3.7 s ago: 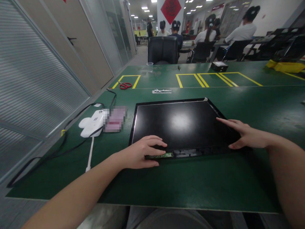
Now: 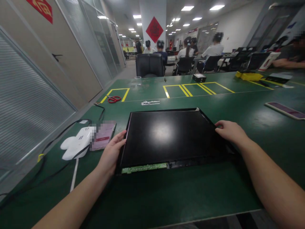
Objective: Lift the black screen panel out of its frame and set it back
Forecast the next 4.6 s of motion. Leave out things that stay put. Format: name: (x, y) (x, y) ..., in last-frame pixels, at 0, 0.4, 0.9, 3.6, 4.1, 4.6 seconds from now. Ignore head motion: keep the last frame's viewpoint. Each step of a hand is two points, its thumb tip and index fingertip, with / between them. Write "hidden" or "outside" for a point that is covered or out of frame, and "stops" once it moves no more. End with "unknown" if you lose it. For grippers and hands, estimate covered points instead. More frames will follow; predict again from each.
black screen panel: (169, 134) (169, 135) (169, 135) hidden hidden (233, 108)
left hand: (129, 139)/(128, 131) (135, 144)/(131, 132) (132, 141)/(130, 133) (135, 149)/(135, 138) stops

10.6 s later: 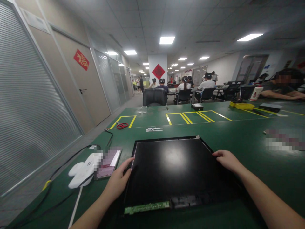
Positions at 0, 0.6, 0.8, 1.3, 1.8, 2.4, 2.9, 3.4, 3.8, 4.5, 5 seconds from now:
black screen panel: (174, 166) (173, 164) (174, 163) (174, 164) (173, 163) (174, 161) (177, 156) (193, 151) (225, 137) (235, 138) (233, 138)
left hand: (132, 168)/(135, 159) (132, 165)/(130, 157) (133, 165)/(129, 156) (135, 164)/(136, 158) (135, 166)/(135, 158) (134, 167)/(134, 154) (128, 161)/(129, 151) (133, 164)/(137, 158) (138, 175)/(139, 164) (137, 177)/(139, 166) (137, 178)/(139, 166)
right hand: (218, 160)/(211, 157) (217, 160)/(211, 157) (218, 160)/(211, 156) (217, 160)/(211, 157) (216, 159)/(211, 156) (211, 149)/(209, 151) (224, 143)/(211, 145) (233, 145)/(225, 149) (247, 144)/(251, 147) (251, 147)/(260, 151) (244, 148)/(253, 149)

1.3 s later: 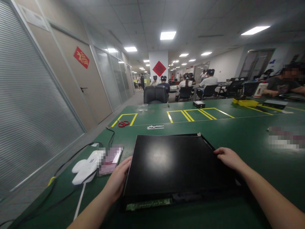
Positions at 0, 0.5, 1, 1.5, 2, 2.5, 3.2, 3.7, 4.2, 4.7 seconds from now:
black screen panel: (175, 162) (174, 161) (175, 158) (179, 153) (194, 148) (227, 134) (238, 135) (235, 135) stops
left hand: (136, 161)/(137, 155) (136, 163)/(136, 155) (135, 164)/(135, 151) (129, 159)/(130, 149) (134, 161)/(138, 155) (140, 172)/(141, 161) (139, 174)/(140, 163) stops
right hand: (219, 157)/(212, 154) (218, 156)/(213, 154) (212, 147)/(211, 149) (227, 141)/(213, 143) (235, 142)/(227, 147) (250, 142)/(255, 145) (254, 145)/(264, 149) (247, 146)/(257, 147) (245, 146)/(256, 147) (245, 146)/(256, 148)

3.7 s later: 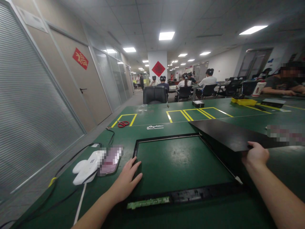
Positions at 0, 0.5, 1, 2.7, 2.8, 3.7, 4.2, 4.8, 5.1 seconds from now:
black screen panel: (234, 134) (232, 134) (232, 134) hidden (189, 150) (171, 151) (169, 153) stops
left hand: (139, 174)/(141, 163) (140, 174)/(141, 163) (140, 174)/(141, 163) (133, 158)/(136, 155) (133, 159)/(136, 156) (132, 157)/(129, 151) (129, 160)/(127, 153) (134, 163)/(130, 156) (134, 162)/(129, 157)

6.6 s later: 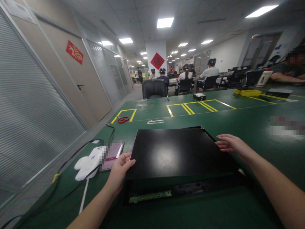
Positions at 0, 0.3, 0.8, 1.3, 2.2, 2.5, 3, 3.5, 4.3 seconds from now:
black screen panel: (175, 151) (175, 152) (176, 154) (178, 156) (180, 157) stops
left hand: (137, 160)/(133, 156) (137, 160)/(133, 157) (137, 160)/(134, 162) (139, 163)/(134, 166) (141, 166)/(136, 168) (141, 165)/(136, 167) (139, 165)/(135, 169) (139, 166)/(134, 171) (145, 192)/(139, 188)
right hand: (216, 137)/(216, 137) (214, 140)/(214, 140) (214, 141)/(215, 141) (215, 140)/(216, 142) (216, 141)/(217, 143) stops

